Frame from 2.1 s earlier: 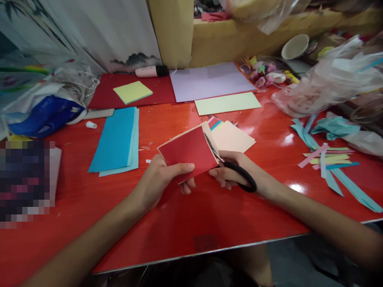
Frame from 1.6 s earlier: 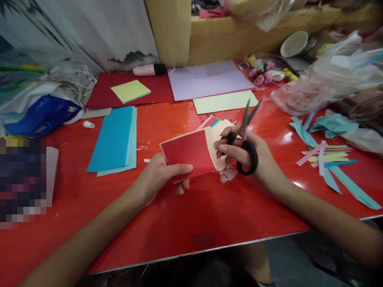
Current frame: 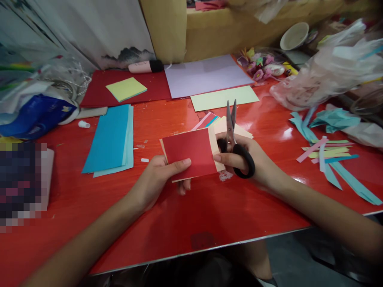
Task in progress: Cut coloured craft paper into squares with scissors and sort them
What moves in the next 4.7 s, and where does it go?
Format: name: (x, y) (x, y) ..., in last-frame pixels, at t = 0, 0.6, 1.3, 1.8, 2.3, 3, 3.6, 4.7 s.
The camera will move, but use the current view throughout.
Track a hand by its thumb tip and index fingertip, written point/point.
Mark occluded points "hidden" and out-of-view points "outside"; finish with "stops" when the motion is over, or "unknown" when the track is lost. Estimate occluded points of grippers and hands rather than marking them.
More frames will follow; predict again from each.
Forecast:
black-handled scissors: (233, 142) (235, 142) (233, 142) (233, 142) (233, 142) (242, 143) (225, 159) (220, 163)
red square card: (190, 154) (189, 153) (189, 154) (191, 154) (191, 155) (176, 141) (182, 148) (185, 154)
small peach and pink paper stack: (215, 147) (215, 145) (215, 145) (216, 146) (216, 145) (198, 129) (205, 131) (208, 138)
left hand: (193, 161)/(190, 183) (193, 160)/(188, 185) (198, 164)/(192, 184) (200, 166)/(194, 184) (200, 167)/(194, 184) (184, 153)/(182, 170) (191, 159)/(185, 179) (195, 164)/(187, 182)
right hand: (211, 158)/(209, 146) (210, 160)/(214, 146) (210, 159)/(212, 146) (210, 160)/(210, 146) (211, 161)/(210, 146) (222, 156)/(217, 146) (213, 178)/(221, 181) (202, 179)/(198, 143)

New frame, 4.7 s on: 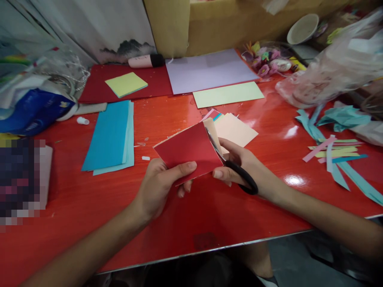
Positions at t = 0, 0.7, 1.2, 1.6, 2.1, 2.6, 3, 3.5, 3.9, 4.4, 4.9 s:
black-handled scissors: (225, 162) (230, 165) (229, 165) (229, 164) (230, 163) (230, 164) (233, 162) (231, 168) (239, 143) (235, 147) (250, 154)
red square card: (189, 152) (193, 156) (193, 156) (192, 156) (193, 157) (194, 158) (193, 155) (164, 131) (197, 164) (196, 171) (176, 153)
small peach and pink paper stack: (212, 136) (214, 136) (214, 136) (214, 137) (215, 137) (216, 138) (219, 138) (188, 117) (225, 155) (223, 163) (202, 140)
left hand: (199, 163)/(191, 181) (203, 168)/(190, 185) (203, 169)/(189, 186) (203, 168)/(190, 185) (205, 170)/(190, 187) (205, 171)/(190, 188) (201, 166)/(188, 184) (177, 145)/(163, 162) (202, 172)/(187, 196) (205, 173)/(205, 163) (187, 154)/(181, 145)
right hand: (207, 179)/(201, 141) (217, 186)/(200, 138) (217, 183)/(200, 144) (214, 181)/(203, 158) (217, 177)/(202, 153) (213, 178)/(203, 136) (220, 175)/(199, 135) (221, 186)/(212, 174) (216, 159)/(219, 147) (214, 166)/(210, 146) (235, 173)/(224, 171)

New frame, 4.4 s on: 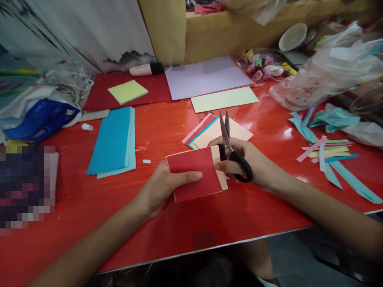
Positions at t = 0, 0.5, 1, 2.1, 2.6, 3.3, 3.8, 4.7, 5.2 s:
black-handled scissors: (229, 150) (241, 156) (224, 170) (221, 172) (219, 172) (224, 173) stops
red square card: (194, 173) (174, 157) (182, 164) (187, 171) (187, 172) (190, 175) stops
small peach and pink paper stack: (218, 165) (198, 144) (203, 147) (209, 152) (208, 151) (210, 152) (211, 153) stops
left hand: (201, 174)/(202, 165) (184, 157)/(179, 149) (192, 165)/(190, 160) (197, 170)/(195, 171) (200, 172)/(198, 172) (196, 175)/(198, 173) (200, 176)/(201, 176) stops
right hand: (210, 167)/(206, 149) (228, 173)/(220, 172) (210, 193)/(223, 189) (201, 188)/(207, 136) (202, 186)/(204, 135) (202, 185)/(201, 137) (201, 182)/(201, 137) (201, 181)/(200, 137) (200, 183)/(198, 139)

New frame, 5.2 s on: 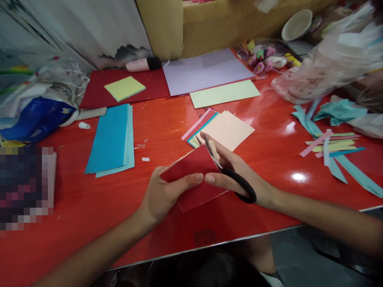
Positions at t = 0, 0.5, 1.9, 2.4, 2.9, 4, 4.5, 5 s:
black-handled scissors: (224, 170) (219, 167) hidden hidden hidden (273, 152) stops
red square card: (192, 175) (191, 173) (184, 163) (183, 165) (182, 167) (161, 147) stops
small peach and pink paper stack: (212, 151) (208, 152) (187, 165) (187, 166) (190, 166) (199, 129) (191, 138) (194, 147)
single peach paper square: hidden hidden hidden hidden hidden (199, 129) (191, 138) (194, 147)
left hand: (202, 174)/(201, 176) (199, 172)/(199, 169) (190, 162)/(190, 158) (192, 161)/(193, 162) (196, 164)/(199, 161) (167, 137)/(166, 128) (182, 149)/(172, 116) (193, 167)/(189, 134)
right hand: (200, 180)/(198, 135) (198, 179)/(218, 178) unknown

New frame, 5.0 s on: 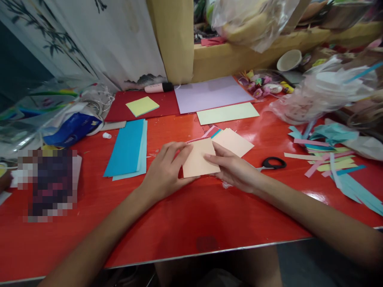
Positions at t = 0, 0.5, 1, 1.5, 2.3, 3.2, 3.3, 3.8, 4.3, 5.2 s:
small peach and pink paper stack: (200, 158) (206, 163) (205, 164) (204, 163) (210, 163) (209, 163) (209, 163) (210, 153) (197, 156) (200, 159)
single peach paper square: (200, 158) (206, 163) (186, 142) (174, 121) (210, 161) (209, 161) (209, 162) (212, 151) (197, 156) (200, 159)
left hand: (198, 176)/(195, 147) (201, 179)/(204, 158) (174, 146)/(175, 149) (166, 130)/(162, 136) (217, 178)/(214, 154) (216, 180)/(211, 148) (215, 179)/(211, 148) (185, 143)/(184, 133) (197, 161)/(192, 154) (188, 163)/(195, 144)
right hand: (204, 154)/(197, 145) (218, 136)/(197, 142) (209, 166)/(199, 148) (207, 160)/(198, 148) (216, 138)/(196, 149) (215, 140)/(196, 150) (215, 140)/(196, 150) (213, 148)/(206, 140) (206, 160)/(206, 157) (206, 162)/(205, 162)

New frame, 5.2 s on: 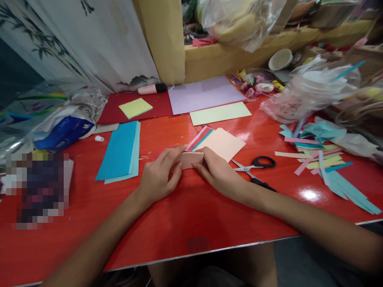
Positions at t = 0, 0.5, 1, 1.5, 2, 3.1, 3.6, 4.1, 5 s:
red square card: (156, 156) (156, 156) (156, 156) (156, 156) (156, 156) hidden hidden hidden (166, 157)
small peach and pink paper stack: (191, 160) (190, 160) (191, 160) (189, 163) (155, 137) (161, 130) stops
multicoloured paper stack with peach top: (221, 145) (221, 145) (221, 145) (221, 145) (221, 145) (216, 152) (218, 138) (210, 133) (215, 116)
single peach paper square: (191, 160) (190, 160) (191, 160) (189, 163) (155, 137) (161, 130) stops
left hand: (179, 164)/(185, 146) (180, 165)/(182, 151) (180, 165)/(183, 151) (178, 164)/(181, 158) (143, 127)/(148, 127) (203, 158)/(193, 150) (199, 134)/(209, 122) (191, 130)/(197, 111) (160, 155)/(156, 149)
right hand: (197, 163)/(196, 163) (197, 163)/(197, 164) (197, 164)/(195, 163) (195, 169)/(188, 166) (196, 167)/(188, 152) (214, 153)/(213, 128) (216, 129)/(215, 118) (219, 131)/(218, 122) (226, 128)/(222, 122)

